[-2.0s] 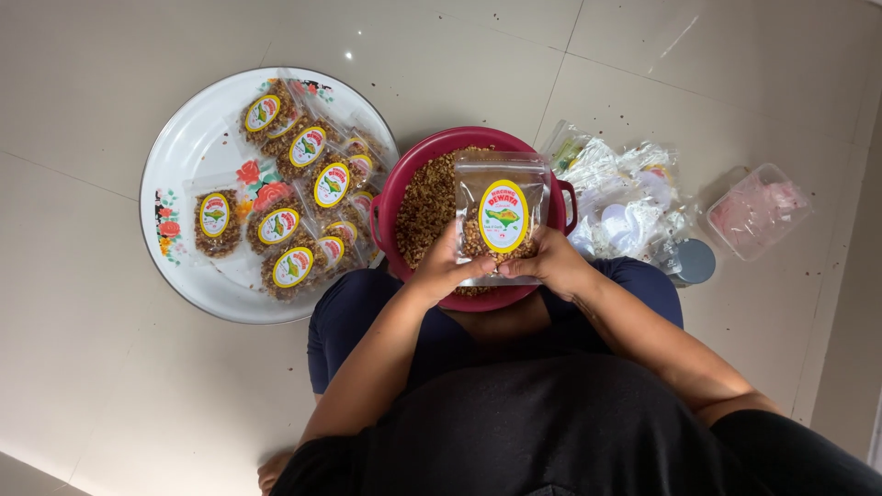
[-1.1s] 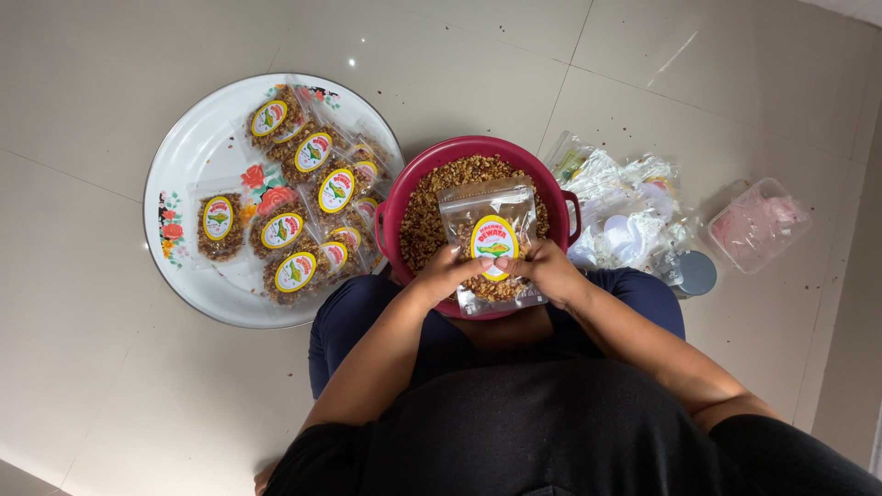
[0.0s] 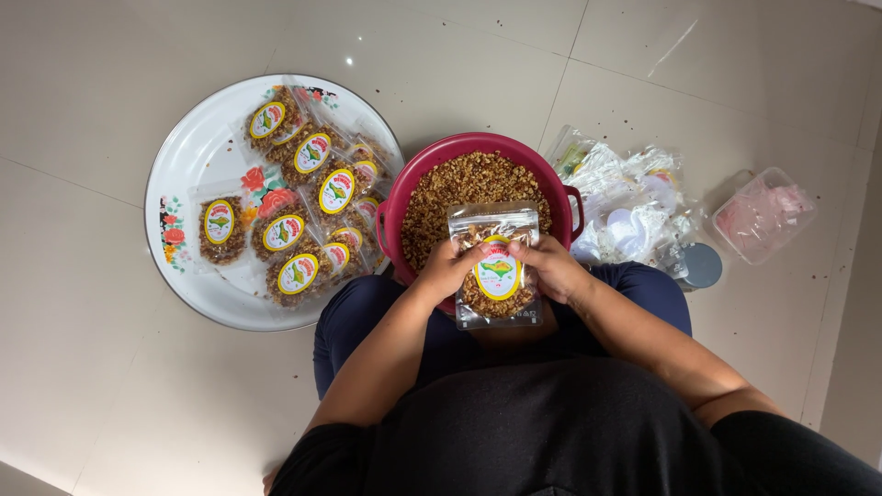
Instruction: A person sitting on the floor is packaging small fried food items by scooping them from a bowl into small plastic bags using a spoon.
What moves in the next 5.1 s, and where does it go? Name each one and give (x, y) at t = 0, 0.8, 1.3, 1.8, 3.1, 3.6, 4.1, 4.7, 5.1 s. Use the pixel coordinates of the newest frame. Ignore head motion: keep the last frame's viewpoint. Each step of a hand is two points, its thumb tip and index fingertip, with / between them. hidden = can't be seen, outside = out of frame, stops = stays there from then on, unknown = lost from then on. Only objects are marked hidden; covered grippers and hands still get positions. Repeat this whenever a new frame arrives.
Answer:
filled clear snack pouch with yellow oval label: (496, 267) (500, 261) (489, 235) (490, 241) (490, 262) stops
left hand: (496, 248)/(493, 252) (499, 276)/(502, 267) (487, 275)/(480, 232) (485, 266)/(484, 237) (492, 251)/(495, 242) (491, 255)/(491, 245) (488, 238)/(491, 242) (487, 232)/(487, 245) (499, 238)/(489, 256)
right hand: (497, 240)/(492, 247) (517, 223)/(505, 237) (487, 284)/(489, 269) (488, 272)/(491, 269) (480, 263)/(488, 266) (483, 254)/(486, 258) (482, 250)/(483, 255) (504, 226)/(491, 245) (490, 237)/(489, 250)

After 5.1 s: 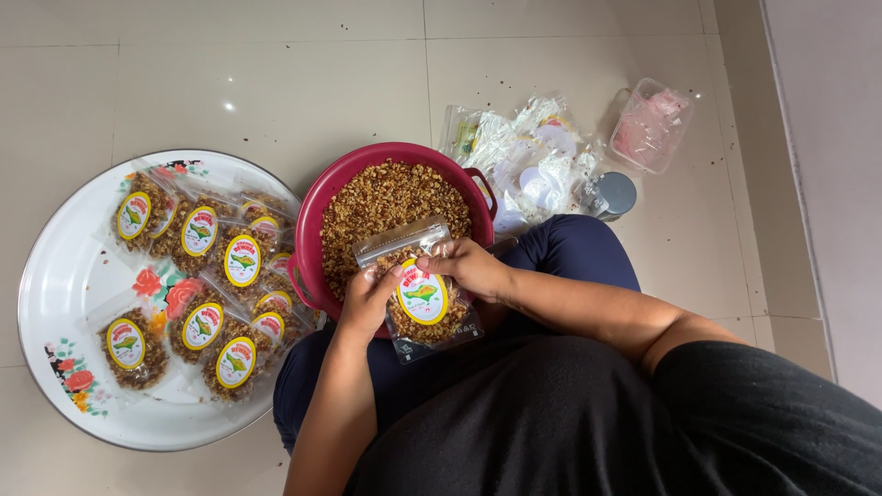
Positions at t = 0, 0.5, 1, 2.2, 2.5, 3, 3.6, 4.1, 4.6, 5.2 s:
filled clear snack pouch with yellow oval label: (420, 292) (423, 290) (418, 262) (420, 268) (421, 275) (429, 277) (387, 233) (215, 281) (167, 300) (156, 320)
left hand: (415, 264)/(414, 283) (409, 262)/(415, 277) (427, 283)/(412, 252) (420, 289)/(418, 271) (423, 277)/(419, 284) (426, 285)/(427, 280) (358, 261)/(343, 238) (212, 308)/(197, 312) (158, 327)/(135, 326) (223, 304)/(205, 286)
right hand: (410, 260)/(415, 272) (414, 252)/(421, 265) (417, 239)/(416, 246) (419, 275)/(420, 268) (417, 265)/(417, 261) (431, 227)/(429, 236) (445, 222)/(437, 224) (466, 201)/(457, 198) (515, 196)/(532, 162) (518, 208)/(518, 177)

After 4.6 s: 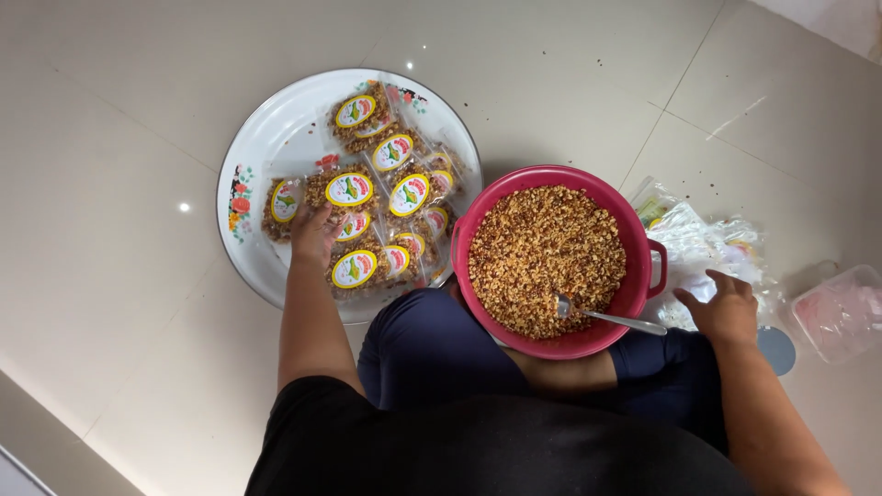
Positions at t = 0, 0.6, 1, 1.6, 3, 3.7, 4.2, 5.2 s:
clear zip pouch with yellow oval label: hidden hidden (698, 265) (663, 256) (582, 300) (578, 305) (581, 305) (586, 300)
left hand: (331, 205)/(312, 193) (419, 222)/(407, 199) (604, 314)/(622, 290) (569, 280)/(584, 269) (599, 356)/(600, 260) (603, 360)/(581, 246) (601, 357)/(586, 247) (577, 302)/(561, 305)
right hand: (677, 290)/(709, 271) (661, 301)/(677, 275) (665, 289)/(674, 284) (698, 265)/(715, 236) (603, 311)/(605, 281) (587, 299)/(585, 286) (588, 306)/(590, 295) (614, 300)/(605, 289)

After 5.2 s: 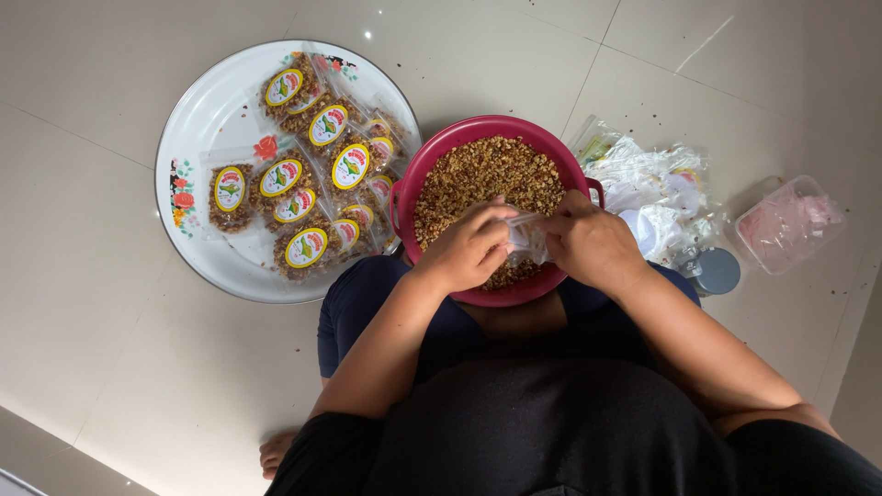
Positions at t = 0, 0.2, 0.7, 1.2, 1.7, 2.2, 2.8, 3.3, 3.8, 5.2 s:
clear zip pouch with yellow oval label: (524, 241) (523, 239) (532, 284) (503, 276) (503, 219) (499, 283) (514, 261) (523, 268) (470, 229) (441, 209)
metal spoon: (565, 262) (565, 262) (565, 262) (565, 262) (565, 262) (565, 262) (565, 262) (565, 262) (553, 262) (518, 222)
left hand: (512, 245)/(498, 250) (508, 230)/(494, 237) (522, 246)/(510, 238) (532, 213)/(506, 223) (495, 246)/(498, 168) (462, 209)/(552, 254) (478, 217)/(536, 228) (515, 240)/(527, 231) (427, 197)/(462, 186) (387, 178)/(433, 175)
right hand: (552, 238)/(544, 229) (528, 243)/(534, 230) (545, 264)/(555, 254) (532, 240)/(530, 238) (550, 240)/(532, 236) (564, 291)/(543, 303) (568, 255)/(542, 266) (547, 260)/(539, 255) (553, 255)/(563, 247) (539, 204)/(529, 210)

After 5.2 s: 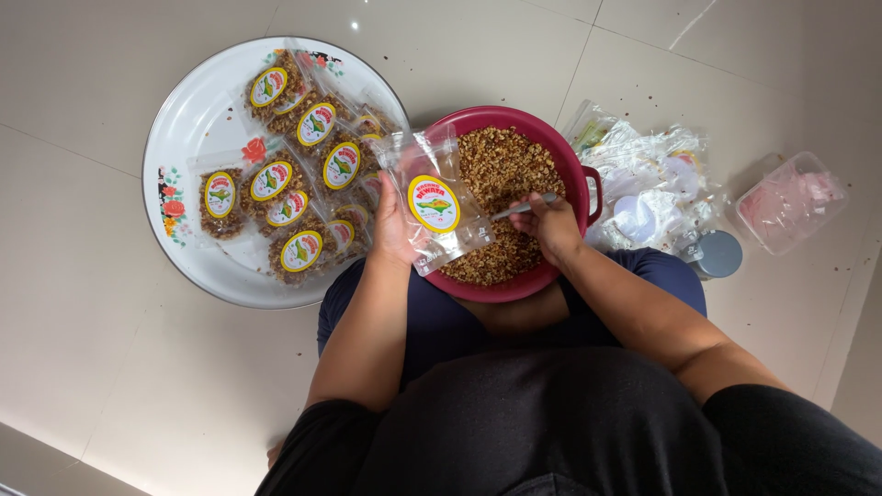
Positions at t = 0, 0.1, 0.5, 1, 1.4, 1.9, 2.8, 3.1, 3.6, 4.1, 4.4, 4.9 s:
clear zip pouch with yellow oval label: (433, 203) (445, 208) (468, 232) (481, 239) (481, 239) (482, 239) (461, 222) (459, 221) (466, 225) (470, 228) stops
metal spoon: (513, 211) (512, 220) (569, 172) (613, 141) (606, 147) (601, 148) (575, 183) (562, 206) (542, 206) (607, 134) (607, 125) (600, 130)
left hand: (376, 173)/(423, 168) (395, 176)/(430, 157) (428, 185)/(471, 176) (449, 194)/(492, 190) (449, 194)/(494, 196) (448, 194)/(495, 201) (408, 187)/(458, 168) (402, 186)/(454, 167) (410, 183)/(466, 172) (421, 185)/(480, 185) stops
right hand: (533, 192)/(523, 198) (532, 200)/(522, 209) (610, 153)/(594, 161) (685, 113)/(660, 124) (673, 115)/(648, 126) (670, 120)/(644, 130) (604, 172)/(594, 178) (586, 186)/(570, 195) (571, 187)/(556, 195) (678, 114)/(652, 121) (686, 95)/(655, 105) (669, 91)/(639, 103)

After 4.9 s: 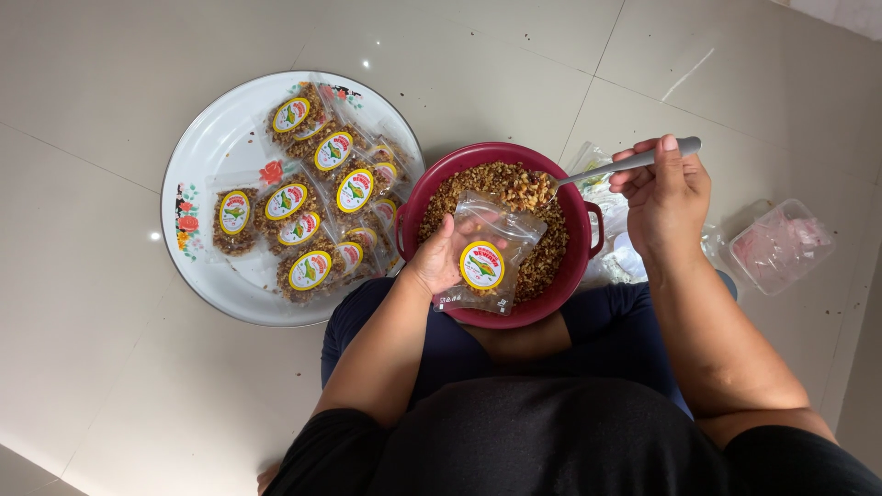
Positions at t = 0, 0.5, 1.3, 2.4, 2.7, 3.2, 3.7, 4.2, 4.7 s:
metal spoon: (606, 169) (604, 169) (569, 198) (536, 223) (580, 181) (599, 156) (592, 161) (565, 182) (536, 203)
left hand: (444, 214)/(497, 217) (443, 215)/(495, 217) (442, 214)/(489, 214) (432, 209)/(486, 201) (433, 208)/(488, 204) (442, 211)/(497, 212) (444, 212)/(493, 214) (443, 211)/(492, 215) (468, 233)/(503, 218)
right hand: (671, 138)/(643, 147) (668, 139)/(638, 148) (620, 182)/(586, 191) (555, 207)/(543, 215) (632, 164)/(611, 170) (670, 129)/(641, 137) (664, 127)/(633, 137) (615, 159)/(590, 170) (557, 180)/(540, 191)

